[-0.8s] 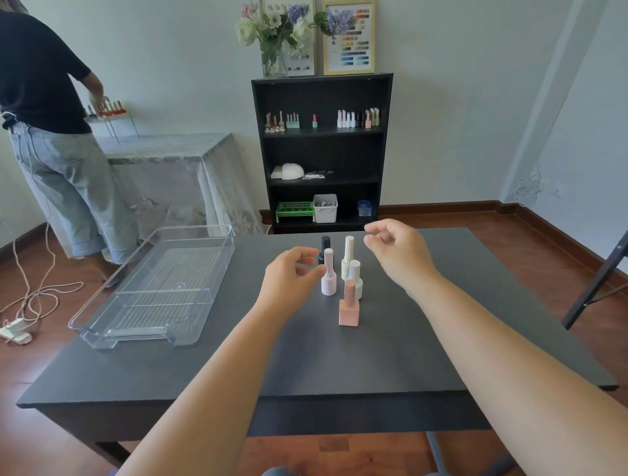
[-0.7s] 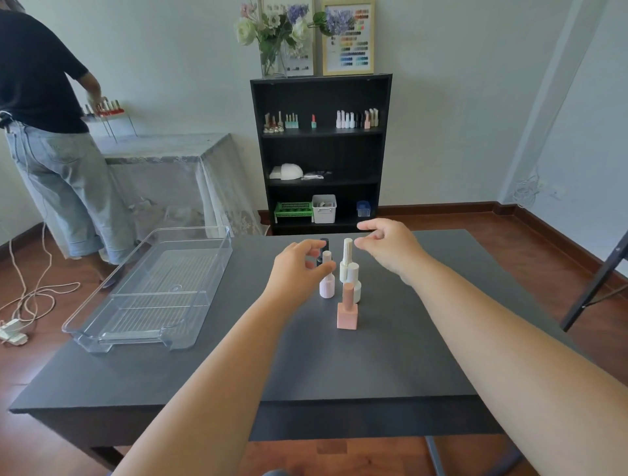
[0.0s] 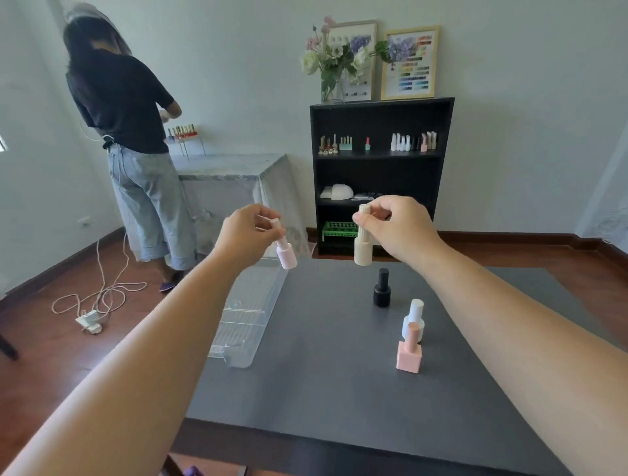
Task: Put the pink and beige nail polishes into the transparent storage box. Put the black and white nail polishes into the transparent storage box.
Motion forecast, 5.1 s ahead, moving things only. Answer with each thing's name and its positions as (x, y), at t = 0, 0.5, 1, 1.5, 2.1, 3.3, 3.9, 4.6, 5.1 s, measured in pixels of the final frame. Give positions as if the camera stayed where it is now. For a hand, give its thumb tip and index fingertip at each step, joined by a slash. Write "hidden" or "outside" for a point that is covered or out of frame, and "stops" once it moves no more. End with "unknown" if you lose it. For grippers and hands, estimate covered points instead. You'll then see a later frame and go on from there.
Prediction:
pale pink round nail polish bottle: (286, 253) (223, 253) stops
beige nail polish bottle: (363, 245) (251, 255) (237, 256) (232, 256) stops
black nail polish bottle: (382, 292) (382, 292) (382, 292) (382, 292) (382, 292) (267, 246) (248, 261) stops
white nail polish bottle: (414, 322) (414, 322) (414, 322) (414, 322) (414, 322) (293, 240) (261, 259) stops
left hand: (281, 228)/(279, 220) (217, 234)/(223, 230) (217, 239)/(218, 237) (213, 236)/(219, 218) (340, 240)/(343, 221) (261, 230)/(264, 222) (242, 244)/(247, 240) (236, 256)/(244, 251) (278, 299)/(277, 282)
right hand: (355, 212)/(360, 213) (248, 235)/(253, 236) (236, 242)/(235, 242) (243, 242)/(241, 231) (369, 243)/(364, 237) (292, 228)/(290, 224) (261, 247)/(257, 245) (266, 256)/(258, 240) (376, 318)/(368, 307)

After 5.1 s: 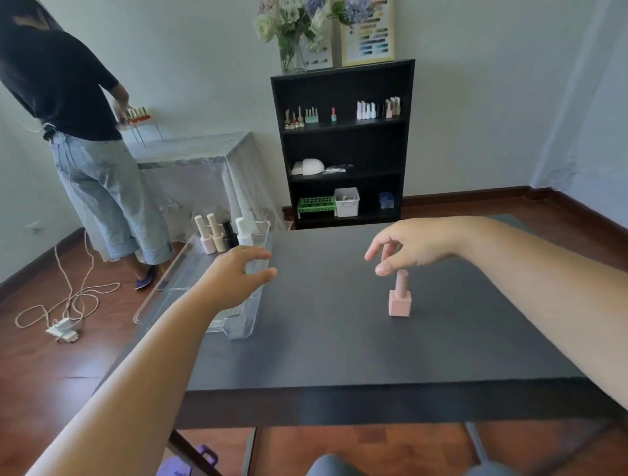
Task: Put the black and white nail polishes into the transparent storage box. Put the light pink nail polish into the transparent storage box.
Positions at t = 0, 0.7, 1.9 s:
light pink square nail polish bottle: (399, 300) (351, 274) (259, 238)
left hand: (275, 269)/(271, 254) (267, 282)/(261, 264) (250, 284)/(251, 274)
right hand: (374, 272)/(364, 264) (356, 255)/(345, 254) (260, 220)/(249, 217)

